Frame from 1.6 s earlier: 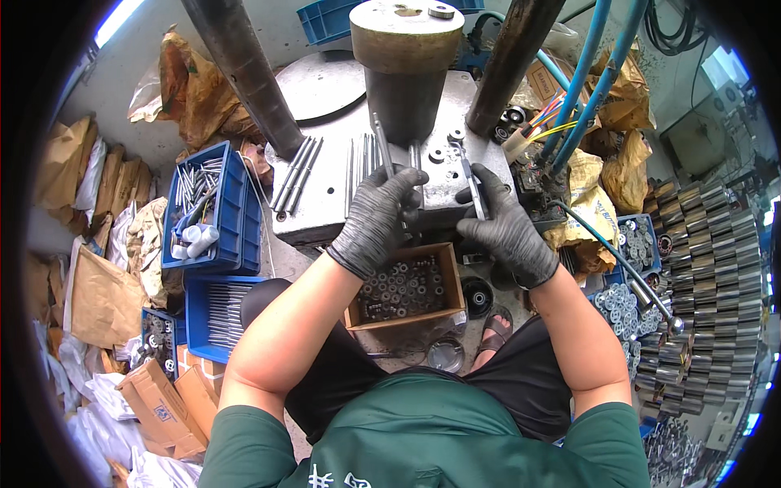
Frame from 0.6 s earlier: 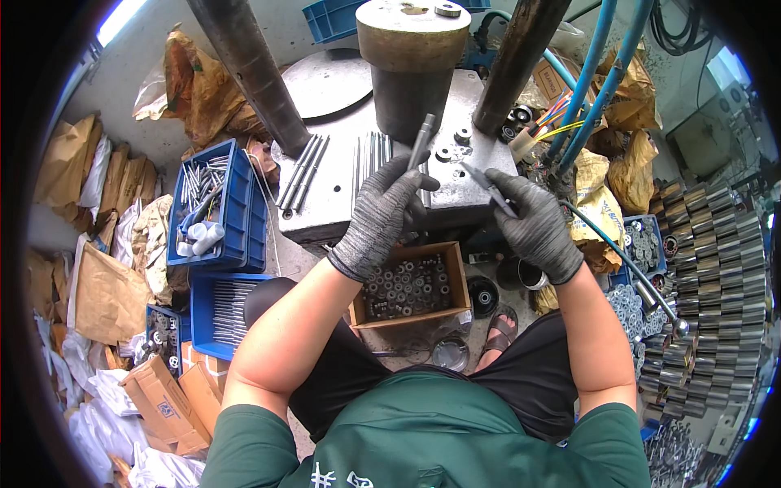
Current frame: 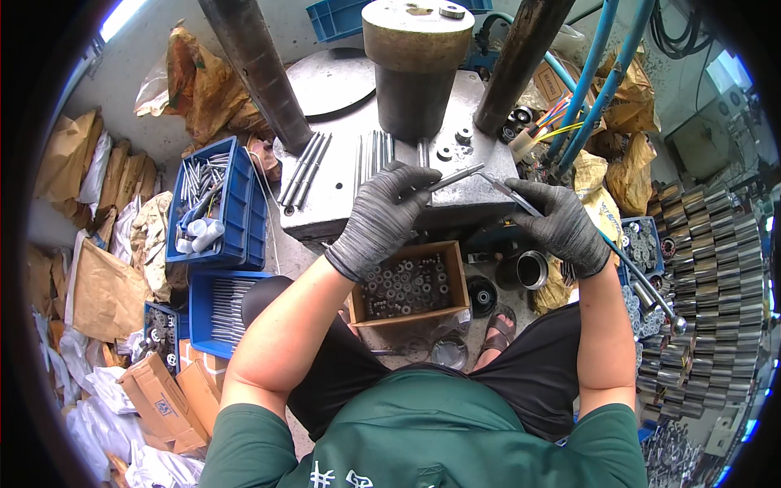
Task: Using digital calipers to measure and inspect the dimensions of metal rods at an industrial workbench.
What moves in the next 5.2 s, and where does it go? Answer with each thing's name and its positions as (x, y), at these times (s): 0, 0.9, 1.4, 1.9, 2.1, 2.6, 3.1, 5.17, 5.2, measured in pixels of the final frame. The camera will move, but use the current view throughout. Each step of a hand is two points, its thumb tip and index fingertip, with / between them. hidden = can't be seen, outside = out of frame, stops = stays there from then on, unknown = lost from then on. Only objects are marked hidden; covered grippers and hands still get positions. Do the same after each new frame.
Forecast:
metal snap-ring pliers: (510, 194) (483, 218) (496, 196) (537, 169) (525, 171) (487, 203) (496, 183) (513, 175) (513, 174)
steel rod: (439, 185) (448, 210) (382, 167) (316, 162) (324, 152) (317, 175) stops
steel rod: (359, 167) (359, 167) (359, 167) (359, 167) (359, 167) (347, 166) (362, 140) (452, 153) (453, 153)
left hand: (423, 193)/(433, 174) (439, 199)/(459, 203) (382, 183)/(387, 170) (325, 172)/(324, 163) (344, 167)/(338, 151) (348, 179)/(344, 157) (348, 154)/(355, 137) (424, 179)/(433, 180) (425, 181)/(433, 180)
right hand: (517, 217)/(510, 187) (499, 239)/(482, 202) (500, 239)/(491, 219) (523, 202)/(519, 174) (519, 196)/(517, 173) (499, 208)/(497, 196) (492, 198)/(499, 191) (514, 197)/(511, 170) (515, 197)/(513, 171)

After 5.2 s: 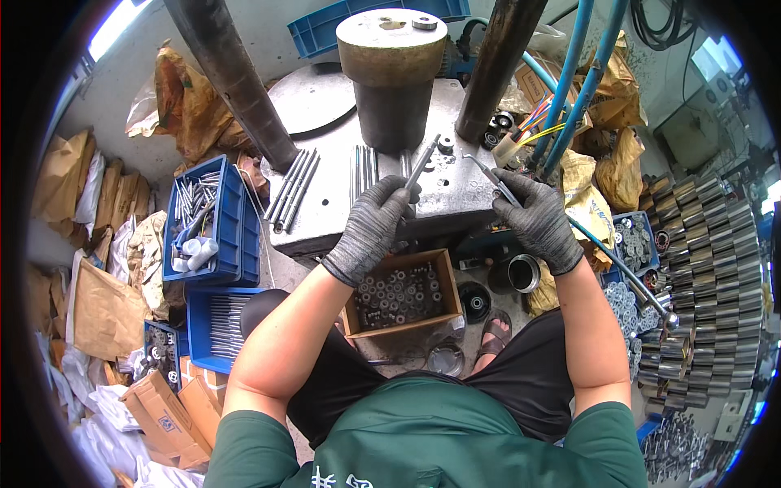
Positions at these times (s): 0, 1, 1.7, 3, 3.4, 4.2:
metal snap-ring pliers: (494, 181) (457, 234) (455, 231) (470, 211) (483, 190) (462, 202)
steel rod: (416, 171) (438, 212) (431, 196) (381, 180) (413, 192) (386, 179)
left hand: (406, 193)/(415, 192) (416, 215)/(434, 202) (411, 199)/(432, 184) (380, 179)/(400, 171) (430, 216)/(428, 207) (412, 197)/(416, 200)
right hand: (497, 203)/(494, 177) (467, 253)/(452, 225) (461, 256)/(446, 225) (481, 213)/(483, 203) (458, 214)/(465, 207) (471, 231)/(462, 189)

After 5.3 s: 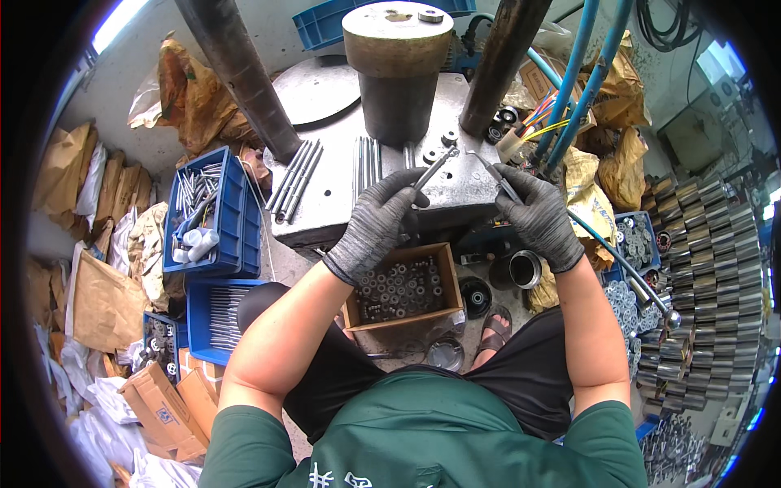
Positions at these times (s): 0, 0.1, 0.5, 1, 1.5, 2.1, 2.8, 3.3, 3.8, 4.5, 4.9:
metal snap-ring pliers: (498, 178) (496, 181) (497, 199) (470, 226) (468, 226) (503, 176) (467, 191) (467, 205) (493, 178) (476, 191) (462, 196)
steel rod: (423, 179) (424, 183) (428, 196) (436, 214) (428, 218) (314, 171) (310, 180) stops
steel rod: (356, 171) (356, 171) (356, 171) (356, 171) (356, 171) (356, 171) (355, 172) (323, 159) (321, 153) (425, 190) (388, 167)
left hand: (411, 191)/(421, 177) (412, 195)/(422, 179) (413, 206)/(426, 185) (430, 209)/(437, 204) (425, 203)/(448, 211) (319, 180)/(325, 162) (354, 183)/(349, 160) (333, 160)/(339, 146) (333, 164)/(326, 159) (449, 209)/(445, 211) (414, 185)/(414, 188)
right hand: (498, 197)/(494, 172) (499, 200)/(496, 174) (501, 219)/(492, 191) (482, 244)/(462, 216) (475, 252)/(457, 220) (500, 208)/(489, 187) (483, 201)/(479, 184) (476, 209)/(470, 193) (487, 193)/(487, 181) (456, 213)/(460, 190) (475, 229)/(466, 186)

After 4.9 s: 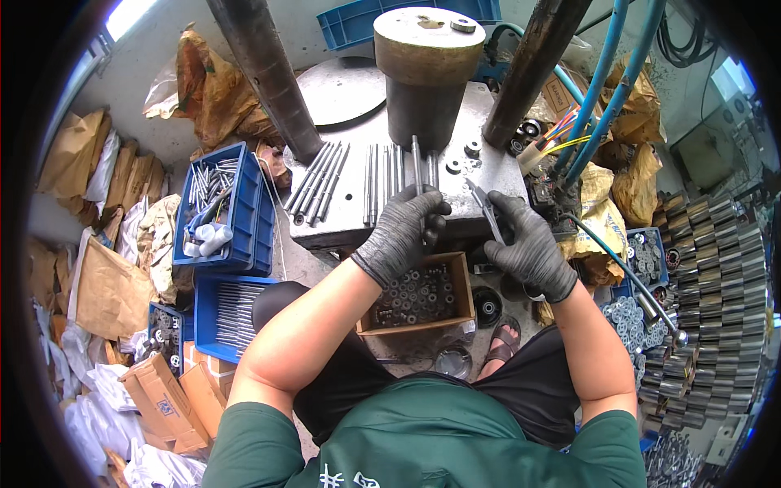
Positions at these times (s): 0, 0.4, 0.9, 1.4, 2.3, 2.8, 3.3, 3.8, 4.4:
metal snap-ring pliers: (484, 207) (474, 214) (476, 215) (475, 215) (524, 213) (487, 234) (473, 230) (483, 221) (460, 222)
steel rod: (419, 177) (412, 179) (415, 178) (417, 179) (456, 206) (466, 214) (461, 196) (416, 153) (389, 162)
left hand: (438, 194)/(437, 197) (433, 198)/(430, 198) (434, 198)/(429, 197) (438, 201)/(431, 202) (439, 216)/(440, 206) (439, 217)/(456, 204) (429, 205)/(453, 191) (403, 175)/(409, 150) (381, 169)/(411, 157)
right hand: (495, 242)/(489, 197) (497, 227)/(486, 202) (502, 229)/(486, 203) (501, 227)/(487, 204) (532, 233)/(523, 204) (500, 258)/(479, 227) (480, 252)/(467, 221) (496, 229)/(486, 209) (474, 224)/(473, 213)

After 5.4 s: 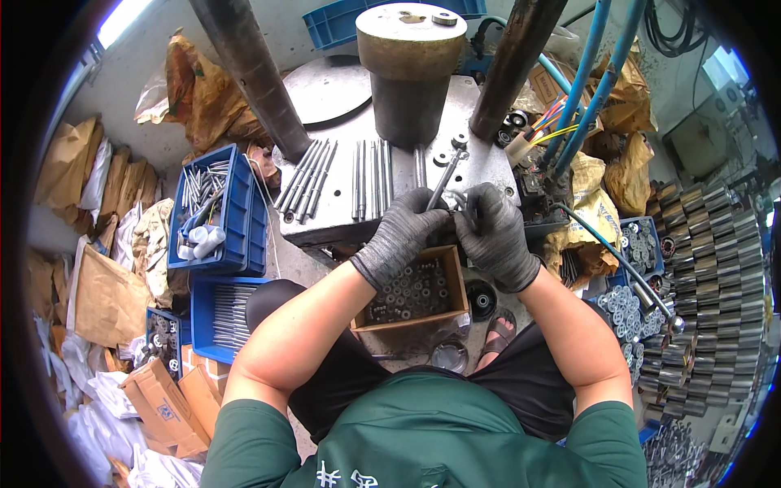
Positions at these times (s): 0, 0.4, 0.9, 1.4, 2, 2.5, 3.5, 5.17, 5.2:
metal snap-ring pliers: (467, 209) (476, 179) (500, 159) (460, 203) (494, 186) (501, 199) (472, 226) (535, 202) (532, 200)
steel rod: (314, 183) (314, 183) (314, 183) (314, 183) (314, 183) (314, 183) (314, 183) (297, 184) (294, 186)
steel rod: (323, 179) (323, 179) (323, 179) (323, 179) (323, 179) (323, 179) (323, 179) (306, 182) (302, 184)
steel rod: (442, 185) (428, 187) (396, 173) (393, 170) (418, 168) (435, 191) (427, 207) hidden hidden
bunch of steel rods: (299, 177) (299, 177) (299, 177) (299, 177) (299, 177) (299, 177) (299, 177) (289, 183) (286, 185)
left hand: (446, 215)/(444, 209) (440, 214)/(441, 213) (419, 196)/(423, 197) (413, 192)/(414, 195) (408, 181)/(417, 168) (418, 200)/(428, 179) (426, 196)/(450, 206) (304, 197)/(276, 180) (300, 202)/(276, 189)
right hand: (462, 213)/(467, 204) (478, 191)/(478, 179) (491, 191)/(500, 150) (482, 210)/(467, 192) (496, 200)/(491, 177) (504, 215)/(498, 188) (480, 255)/(461, 221) (535, 237)/(519, 202) (533, 236)/(517, 200)

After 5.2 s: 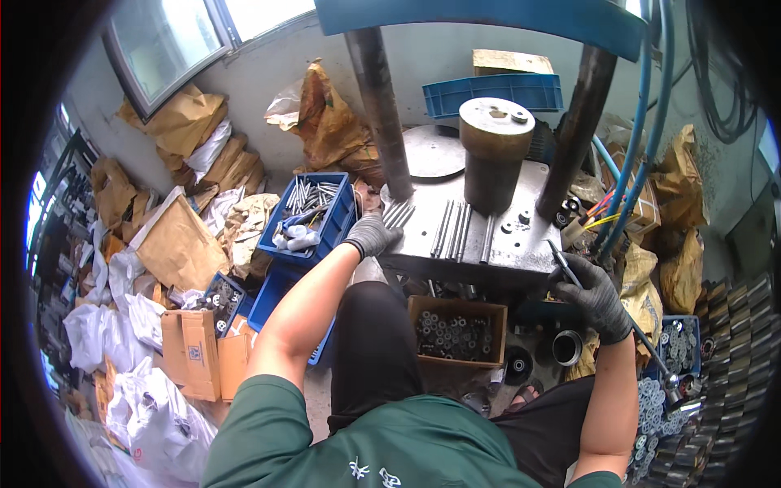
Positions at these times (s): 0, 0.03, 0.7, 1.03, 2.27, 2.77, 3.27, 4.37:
metal snap-ring pliers: (564, 264) (562, 262) (583, 271) (599, 297) (606, 299) (573, 294) (567, 291) hidden
bunch of steel rods: (387, 216) (384, 217) (312, 311) (279, 321) (316, 320) hidden hidden hidden
left hand: (395, 231)/(376, 211) (391, 233)/(374, 218) (322, 304)/(327, 303) (292, 315)/(293, 314) (323, 304)/(326, 303) (288, 284)/(284, 276) (415, 207)/(419, 202) (414, 202)/(416, 193)
right hand: (558, 290)/(553, 263) (557, 289)/(551, 261) (586, 291)/(582, 281) (596, 311)/(595, 303) (602, 319)/(603, 306) (567, 312)/(571, 296) (567, 308)/(568, 293) (520, 271)/(519, 266)

